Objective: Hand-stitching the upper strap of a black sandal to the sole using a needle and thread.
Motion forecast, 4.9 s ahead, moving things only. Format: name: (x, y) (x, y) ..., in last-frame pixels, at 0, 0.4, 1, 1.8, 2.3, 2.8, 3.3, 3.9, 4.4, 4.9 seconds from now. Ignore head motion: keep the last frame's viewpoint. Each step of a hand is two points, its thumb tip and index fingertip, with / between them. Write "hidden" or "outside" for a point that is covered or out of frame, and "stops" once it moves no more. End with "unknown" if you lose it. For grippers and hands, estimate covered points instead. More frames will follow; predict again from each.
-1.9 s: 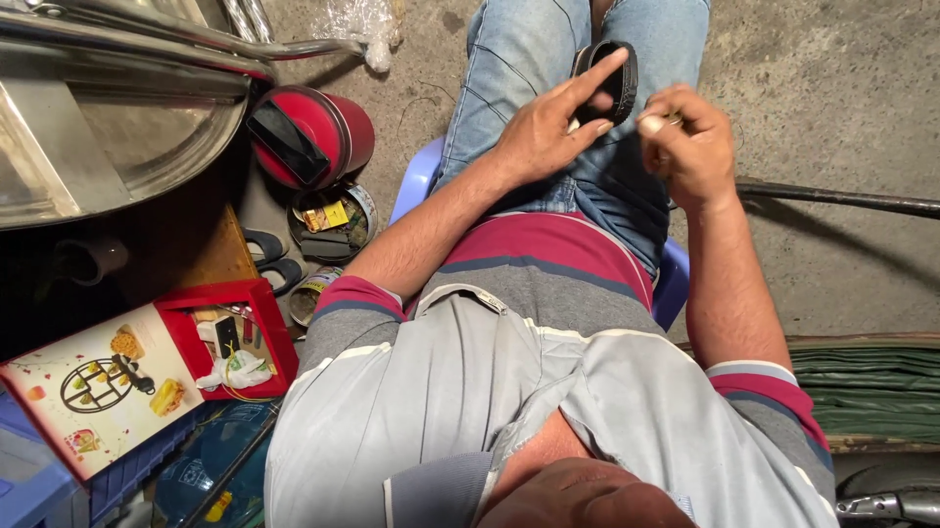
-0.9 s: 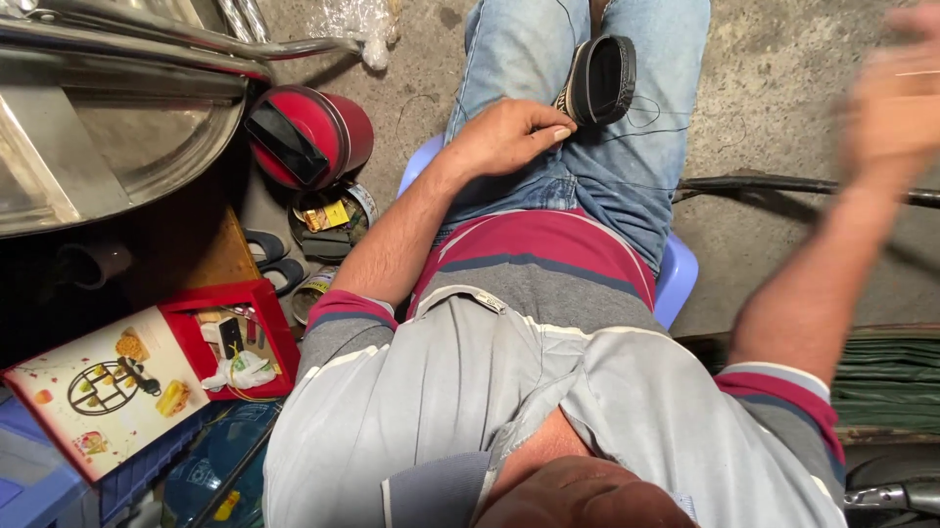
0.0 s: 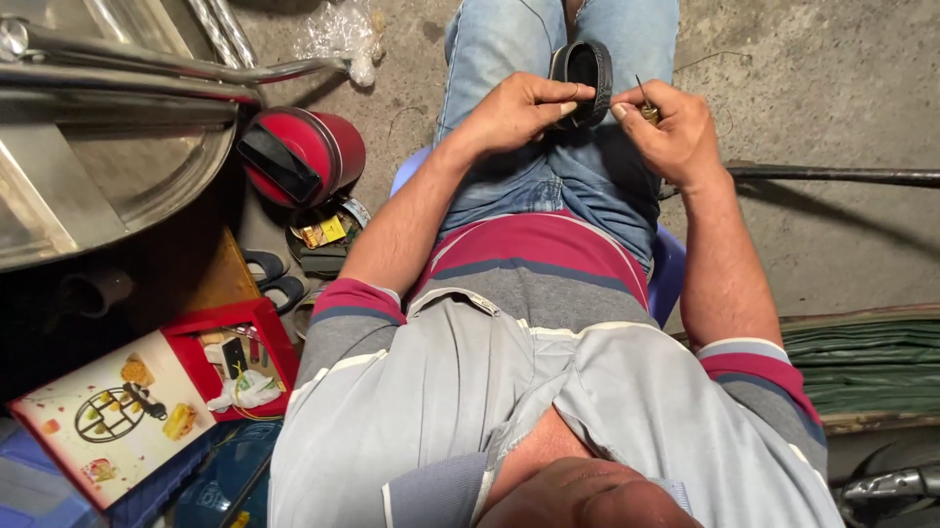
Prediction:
brass-handled stitching awl needle: (648, 107) (652, 73) (618, 98) (618, 102) (621, 103) (619, 104) (617, 104) (654, 104) (597, 121) (622, 118)
black thread: (605, 101) (561, 88) (480, 93) (473, 106) (473, 97) (473, 96) (476, 112) (608, 100) (578, 126) (631, 138)
left hand: (572, 111)/(593, 97) (511, 60)/(519, 63) (589, 120)/(586, 104) (602, 115)/(604, 108) (604, 114)/(605, 110) (574, 134)/(574, 132) (589, 102)/(605, 77) (589, 106)/(608, 73) (571, 138)/(583, 76) (544, 132)/(562, 124)
right hand: (620, 112)/(618, 110) (653, 87)/(629, 76) (641, 112)/(615, 98) (633, 106)/(618, 96) (633, 103)/(624, 95) (633, 112)/(622, 100) (630, 116)/(621, 98) (622, 102)/(626, 103) (590, 120)/(585, 113) (875, 51)/(902, 16)

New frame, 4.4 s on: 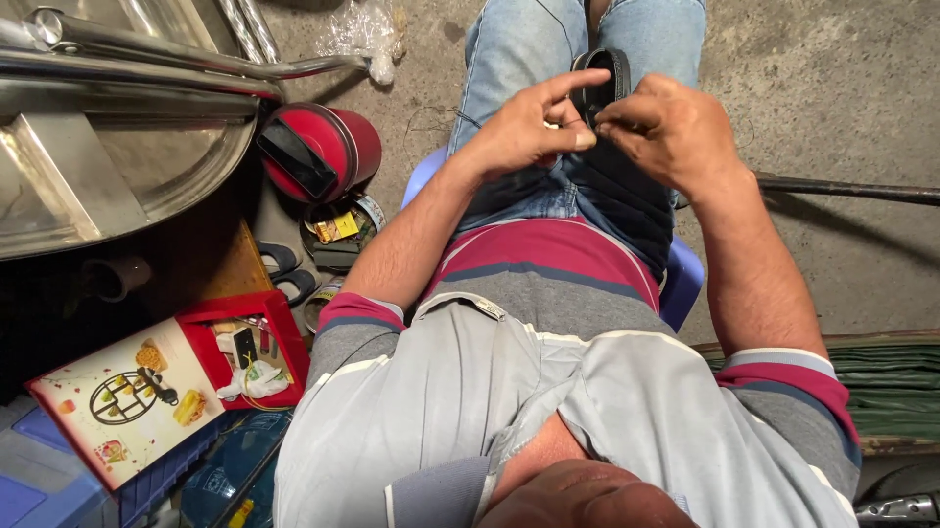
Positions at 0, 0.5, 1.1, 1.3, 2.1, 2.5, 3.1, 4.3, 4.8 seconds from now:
black sandal with beige-lettered strap: (602, 82) (601, 95) (601, 85) (603, 91) (617, 95) (626, 64) (606, 57) (591, 70) (590, 69)
brass-handled stitching awl needle: (617, 125) (642, 122) (673, 118) (668, 121) (681, 137) (688, 146) (651, 146) (623, 112) (624, 112)
black thread: (596, 129) (650, 142) (628, 112) (626, 118) (637, 135) hidden hidden (483, 89) (494, 94)
left hand: (589, 141)/(604, 78) (562, 134)/(580, 126) (602, 138)/(608, 94) (604, 119)/(614, 99) (624, 148)/(629, 85) (619, 151)/(634, 82) (596, 141)/(606, 86) (569, 117)/(583, 91) (607, 123)/(605, 112)
right hand: (609, 123)/(604, 116) (909, 61)/(939, 26) (647, 116)/(638, 110) (643, 118)/(638, 118) (650, 130)/(649, 132) (647, 136)/(649, 133) (620, 134)/(621, 133) (660, 132)/(628, 109) (662, 129)/(628, 105)

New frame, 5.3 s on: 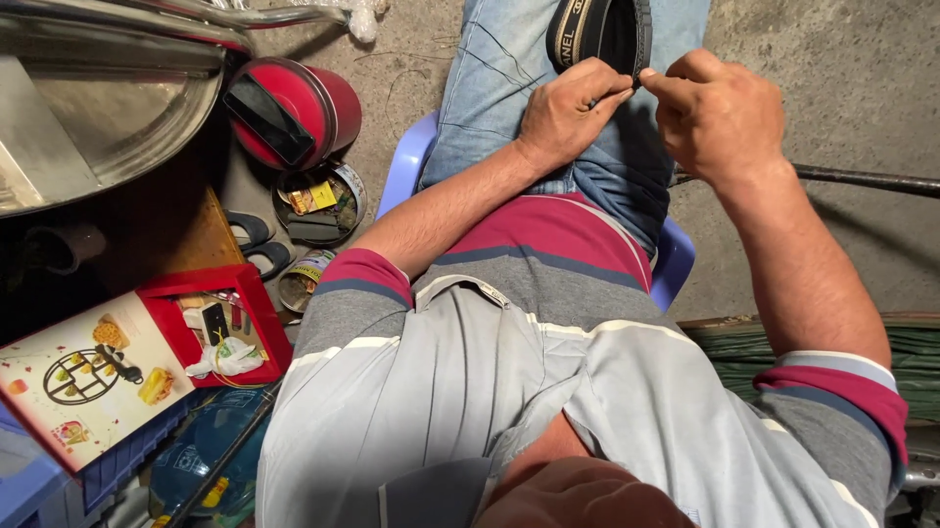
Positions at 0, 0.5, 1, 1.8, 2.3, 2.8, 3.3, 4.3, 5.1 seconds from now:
brass-handled stitching awl needle: (646, 81) (639, 81) (634, 84) (687, 91) (700, 97) (693, 91) (726, 92) (614, 102) (674, 100)
black thread: (496, 62) (496, 52) (502, 53) (642, 85) (644, 89) (643, 89) (661, 89) (599, 99) (616, 92)
left hand: (626, 94)/(629, 87) (592, 101)/(590, 100) (604, 88)/(620, 57) (599, 106)/(628, 53) (592, 106)/(616, 63) (591, 107)/(613, 67) (588, 108)/(609, 71) (593, 102)/(602, 45) (576, 108)/(587, 105)
right hand: (668, 93)/(643, 75) (650, 93)/(642, 75) (646, 97)/(640, 75) (660, 80)/(668, 102) (670, 89)/(671, 98) (656, 87)/(661, 91) (699, 77)/(693, 83) (612, 101)/(610, 86) (648, 100)/(651, 87)

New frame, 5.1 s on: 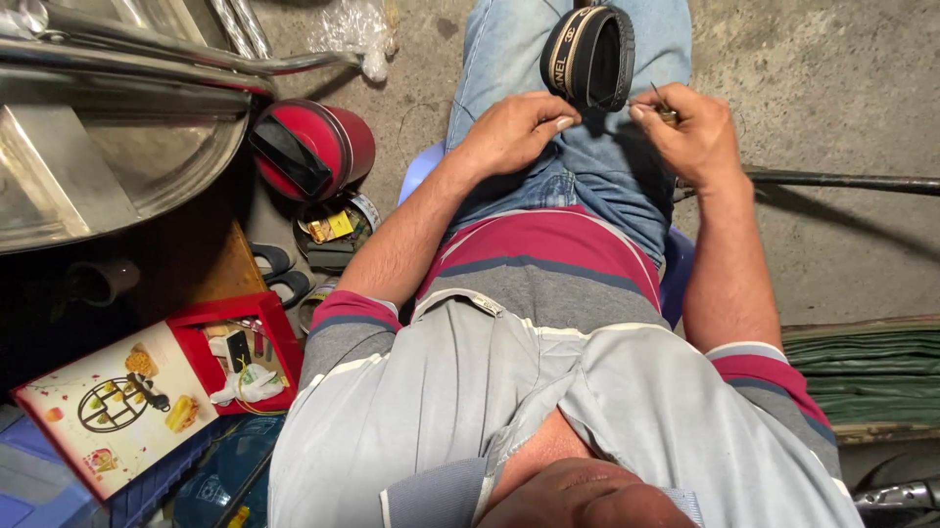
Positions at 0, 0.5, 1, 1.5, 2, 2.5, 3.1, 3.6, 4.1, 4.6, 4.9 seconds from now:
brass-handled stitching awl needle: (665, 110) (804, 82) (673, 101) (667, 69) (636, 83) (642, 88) (611, 137) (625, 119) (625, 124) (678, 124) (654, 133)
black thread: (609, 106) (655, 111) (627, 94) (572, 79) (496, 71) (496, 76) (491, 80) (615, 117) (618, 121) (627, 115) (617, 131)
left hand: (570, 122)/(582, 119) (598, 116)/(610, 79) (606, 86)/(616, 75) outside (619, 96)/(615, 84) (628, 96)/(631, 89) (594, 139)/(591, 139) (605, 117)/(615, 107) (596, 131)/(643, 95) (590, 130)/(624, 85) (585, 140)/(613, 81)
right hand: (640, 111)/(642, 100) (766, 67)/(775, 39) (642, 103)/(644, 103) (676, 89)/(661, 59) (668, 100)/(639, 79) (657, 95)/(643, 76) (623, 151)/(614, 127) (636, 131)/(628, 113) (643, 149)/(631, 117) (639, 126)/(641, 123) (627, 133)/(631, 149)

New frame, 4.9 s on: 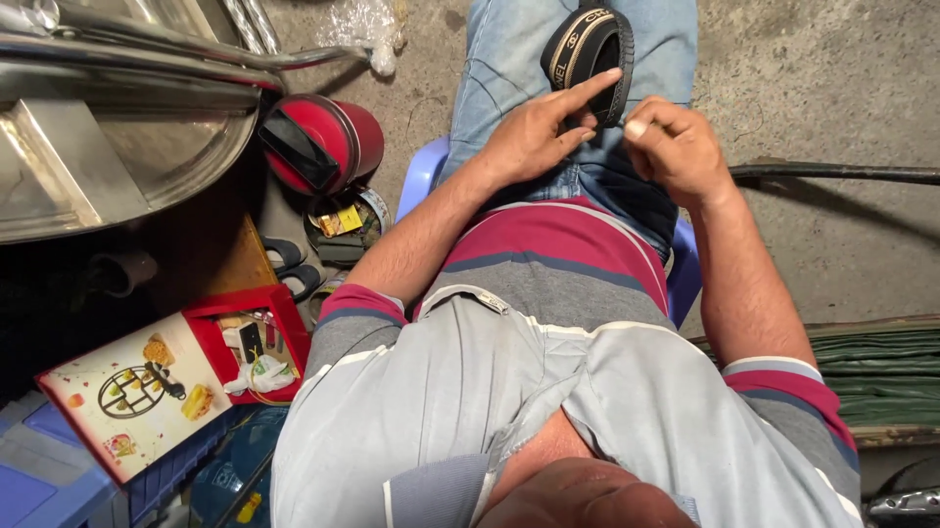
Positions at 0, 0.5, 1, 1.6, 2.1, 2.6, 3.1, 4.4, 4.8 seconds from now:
brass-handled stitching awl needle: (656, 125) (687, 102) (691, 118) (668, 121) (654, 87) (624, 106) (627, 111) (630, 111) (697, 122)
black thread: (620, 123) (632, 104) (638, 105) (622, 114) (615, 100) (502, 47) (499, 65) (505, 70) (648, 108)
left hand: (587, 133)/(614, 72) (597, 89)/(609, 78) (575, 122)/(585, 119) (602, 126)/(611, 100) (595, 91)/(593, 84) (600, 116)/(605, 92) (615, 120)/(616, 114) (601, 114)/(633, 88) (596, 111)/(639, 83)
right hand: (629, 125)/(633, 141) (659, 109)/(658, 103) (706, 115)/(691, 74) (634, 121)/(627, 117) (646, 107)/(640, 90) (657, 125)/(626, 101) (645, 126)/(632, 101) (645, 130)/(636, 104) (657, 136)/(667, 100)

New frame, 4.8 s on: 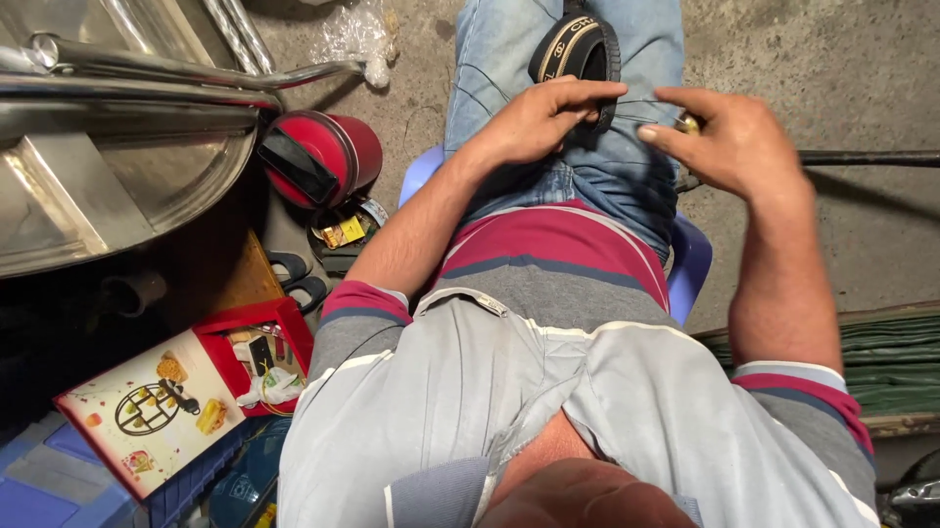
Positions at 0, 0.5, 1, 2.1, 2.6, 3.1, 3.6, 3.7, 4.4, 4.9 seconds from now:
brass-handled stitching awl needle: (686, 123) (654, 122) (644, 112) (675, 101) (670, 111) (624, 100) (623, 110) stops
black thread: (636, 111) (622, 115) (593, 111) (623, 114) (618, 129) (553, 90) (491, 84) (491, 84) (492, 84) (618, 105)
left hand: (584, 117)/(626, 88) (584, 141)/(611, 77) (579, 109)/(592, 67) (579, 140)/(597, 115) (589, 119)/(607, 83) (486, 46)/(481, 36) (610, 122)/(608, 117) (613, 124)/(613, 119) (611, 124)/(609, 122) (612, 103)/(626, 98)
right hand: (646, 139)/(655, 103) (629, 116)/(640, 144) (620, 107)/(622, 104) (634, 112)/(634, 105) (631, 127)/(642, 121) (651, 121)/(624, 99) (646, 128)/(626, 104) (640, 125)/(625, 106) (636, 115)/(626, 107) (644, 122)/(628, 107)

